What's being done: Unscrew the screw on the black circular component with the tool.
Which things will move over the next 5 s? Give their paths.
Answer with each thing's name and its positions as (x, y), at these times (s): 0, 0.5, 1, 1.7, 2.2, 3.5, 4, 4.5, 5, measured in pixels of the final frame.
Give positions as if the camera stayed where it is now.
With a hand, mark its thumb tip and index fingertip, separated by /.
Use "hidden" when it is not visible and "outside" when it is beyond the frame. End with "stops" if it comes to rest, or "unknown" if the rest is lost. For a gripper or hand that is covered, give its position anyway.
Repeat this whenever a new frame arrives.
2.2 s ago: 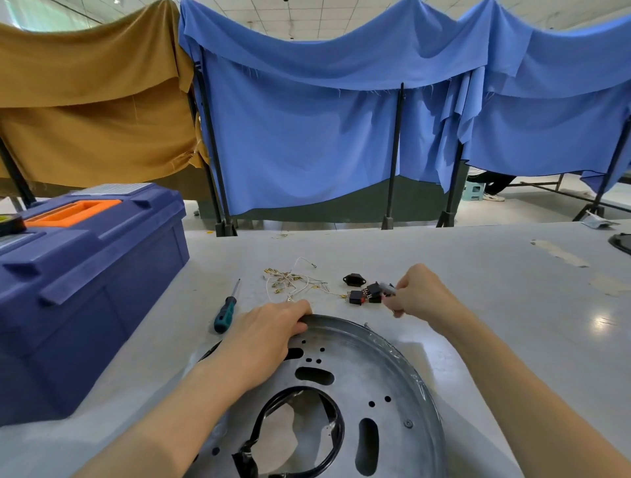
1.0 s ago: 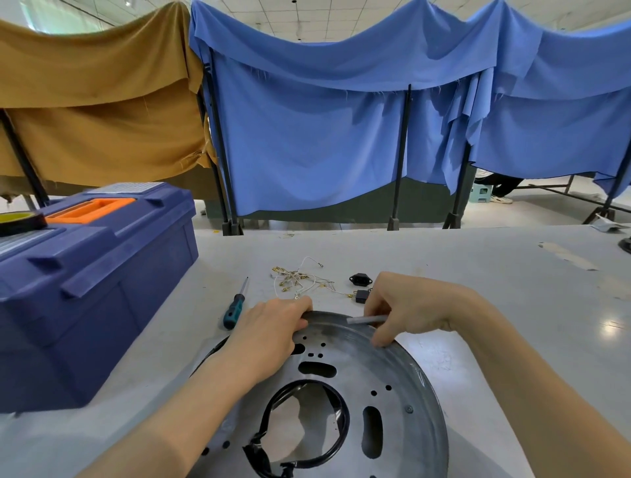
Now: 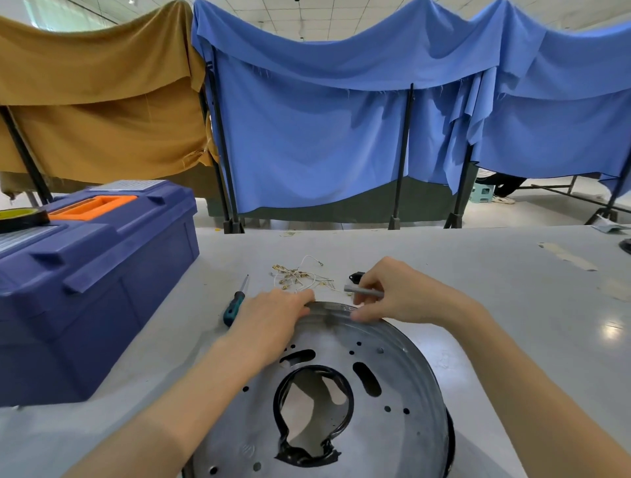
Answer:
round metal plate with black ring: (315, 404) (302, 408) (303, 412) (313, 416) stops
slim silver screwdriver tool: (366, 291) (352, 298) (348, 305) (346, 271) (323, 285) (317, 303) stops
left hand: (310, 301)/(309, 302) (305, 305)/(305, 300) (310, 306)/(310, 305) (314, 307)/(313, 318) (304, 303)/(306, 321) (314, 275)/(325, 264) (324, 280)/(315, 278) (329, 276)/(323, 281) (317, 270)/(307, 281)
right hand: (351, 314)/(360, 312) (338, 317)/(345, 316) (334, 318)/(343, 321) (332, 276)/(335, 293) (314, 279)/(308, 288) (316, 299)/(309, 307) (304, 311)/(309, 309) (320, 308)/(318, 310) (309, 306)/(310, 309)

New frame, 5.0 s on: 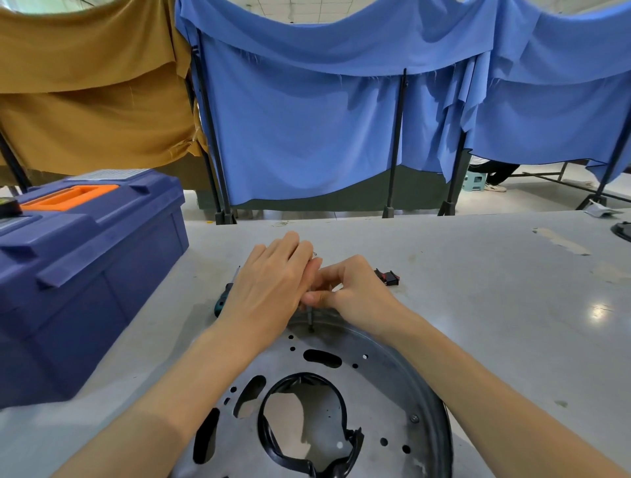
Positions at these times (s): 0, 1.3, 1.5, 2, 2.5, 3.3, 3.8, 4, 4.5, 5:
left hand: (309, 258)/(300, 270) (312, 264)/(312, 266) (320, 263)/(298, 276) (319, 270)/(305, 271) (314, 268)/(311, 269) (322, 264)/(306, 272) (315, 266)/(312, 264) (319, 266)/(313, 268) (317, 270)/(311, 274) (315, 274)/(302, 274)
right hand: (302, 296)/(303, 299) (310, 302)/(304, 306) (295, 304)/(304, 300) (294, 304)/(300, 298) (294, 303)/(303, 300) (303, 303)/(296, 299) (295, 305)/(299, 300) (312, 301)/(299, 303) (300, 304)/(304, 303) (292, 311)/(301, 301)

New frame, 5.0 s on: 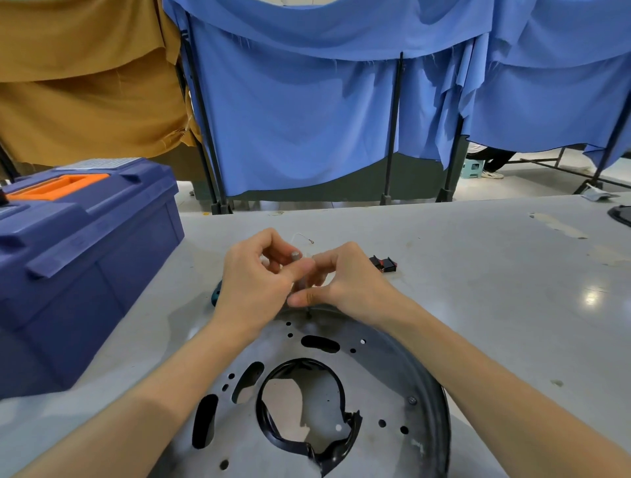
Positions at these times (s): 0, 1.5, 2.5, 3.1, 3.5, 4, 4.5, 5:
left hand: (312, 260)/(299, 261) (308, 261)/(307, 256) (307, 257)/(319, 245) (310, 257)/(307, 253) (307, 255)/(308, 249) (315, 257)/(304, 251) (321, 255)/(301, 251) (318, 254)/(305, 255)
right hand: (289, 298)/(298, 288) (293, 297)/(304, 292) (301, 290)/(296, 298) (297, 290)/(294, 291) (296, 289)/(295, 294) (291, 290)/(295, 285) (294, 289)/(293, 283) (300, 287)/(294, 291)

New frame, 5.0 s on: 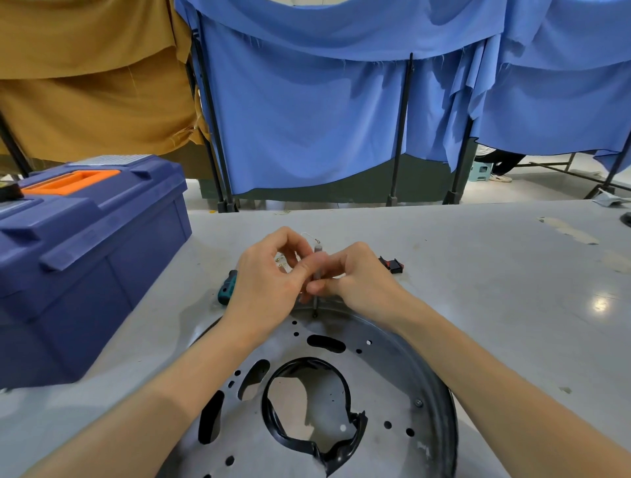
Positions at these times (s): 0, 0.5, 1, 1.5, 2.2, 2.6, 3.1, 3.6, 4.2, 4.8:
left hand: (326, 254)/(312, 254) (325, 258)/(308, 249) (320, 249)/(321, 240) (317, 252)/(324, 245) (317, 245)/(324, 236) (318, 245)/(325, 235) (320, 249)/(325, 242) (321, 251)/(318, 249) (325, 246)/(322, 242) (320, 247)/(311, 247)
right hand: (307, 287)/(301, 290) (300, 290)/(298, 284) (309, 287)/(305, 290) (304, 286)/(303, 289) (306, 286)/(300, 289) (303, 285)/(300, 288) (305, 285)/(300, 288) (297, 284)/(303, 281) (302, 281)/(296, 280) (299, 282)/(304, 277)

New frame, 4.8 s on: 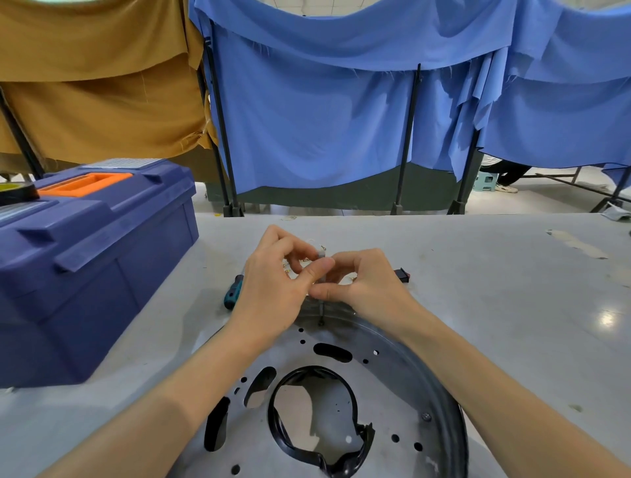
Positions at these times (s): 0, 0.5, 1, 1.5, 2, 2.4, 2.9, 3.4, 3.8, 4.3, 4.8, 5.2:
slim silver screwdriver tool: (321, 286) (322, 286) (324, 284) (324, 285) (323, 284) (322, 284) (325, 278) (354, 243) (337, 276) stops
left hand: (329, 255)/(321, 255) (333, 255)/(323, 255) (330, 252)/(328, 235) (328, 250)/(331, 239) (328, 253)/(326, 248) (327, 254)/(325, 249) (319, 245)/(315, 246) (316, 298)/(325, 302) (324, 310)/(328, 311) (307, 309)/(319, 302) (309, 306)/(328, 292) (308, 310)/(324, 299)
right hand: (308, 290)/(312, 285) (305, 288)/(309, 284) (313, 288)/(311, 290) (313, 289)/(310, 294) (310, 288)/(311, 292) (310, 285)/(308, 288) (316, 277)/(311, 284) (349, 251)/(343, 246) (332, 284)/(334, 293) (338, 287)/(328, 291) stops

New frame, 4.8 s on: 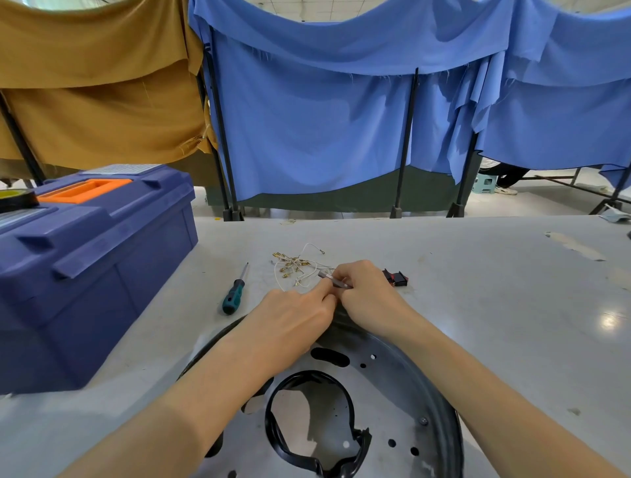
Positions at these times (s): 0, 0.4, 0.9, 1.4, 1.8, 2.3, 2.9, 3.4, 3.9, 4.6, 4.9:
round metal plate with black ring: (314, 406) (314, 406) (314, 406) (314, 406) (314, 406) (314, 406) (314, 406) (314, 406) (314, 406) (316, 401) (342, 411)
slim silver screwdriver tool: (335, 281) (335, 280) (336, 280) (338, 282) (337, 282) (338, 282) (339, 272) (401, 274) (398, 279) (378, 309) (352, 302)
long metal screw: hidden hidden hidden hidden hidden (318, 322) (315, 267) (356, 292) (393, 315) hidden hidden
left hand: (307, 311)/(326, 297) (306, 315)/(322, 303) (302, 317)/(326, 298) (302, 317)/(326, 290) (301, 312)/(325, 287) (296, 294)/(318, 277) (311, 281)/(300, 274) (335, 298)/(319, 298) (333, 298)/(315, 302) (315, 295)/(324, 291) (325, 311)/(324, 307)
right hand: (340, 291)/(327, 296) (340, 293)/(327, 298) (343, 294)/(331, 299) (343, 293)/(326, 298) (343, 293)/(328, 299) (334, 291)/(332, 300) (323, 277)/(325, 278) (396, 292)/(400, 295) (385, 292)/(403, 298) (381, 333)/(381, 329) (343, 319)/(354, 320)

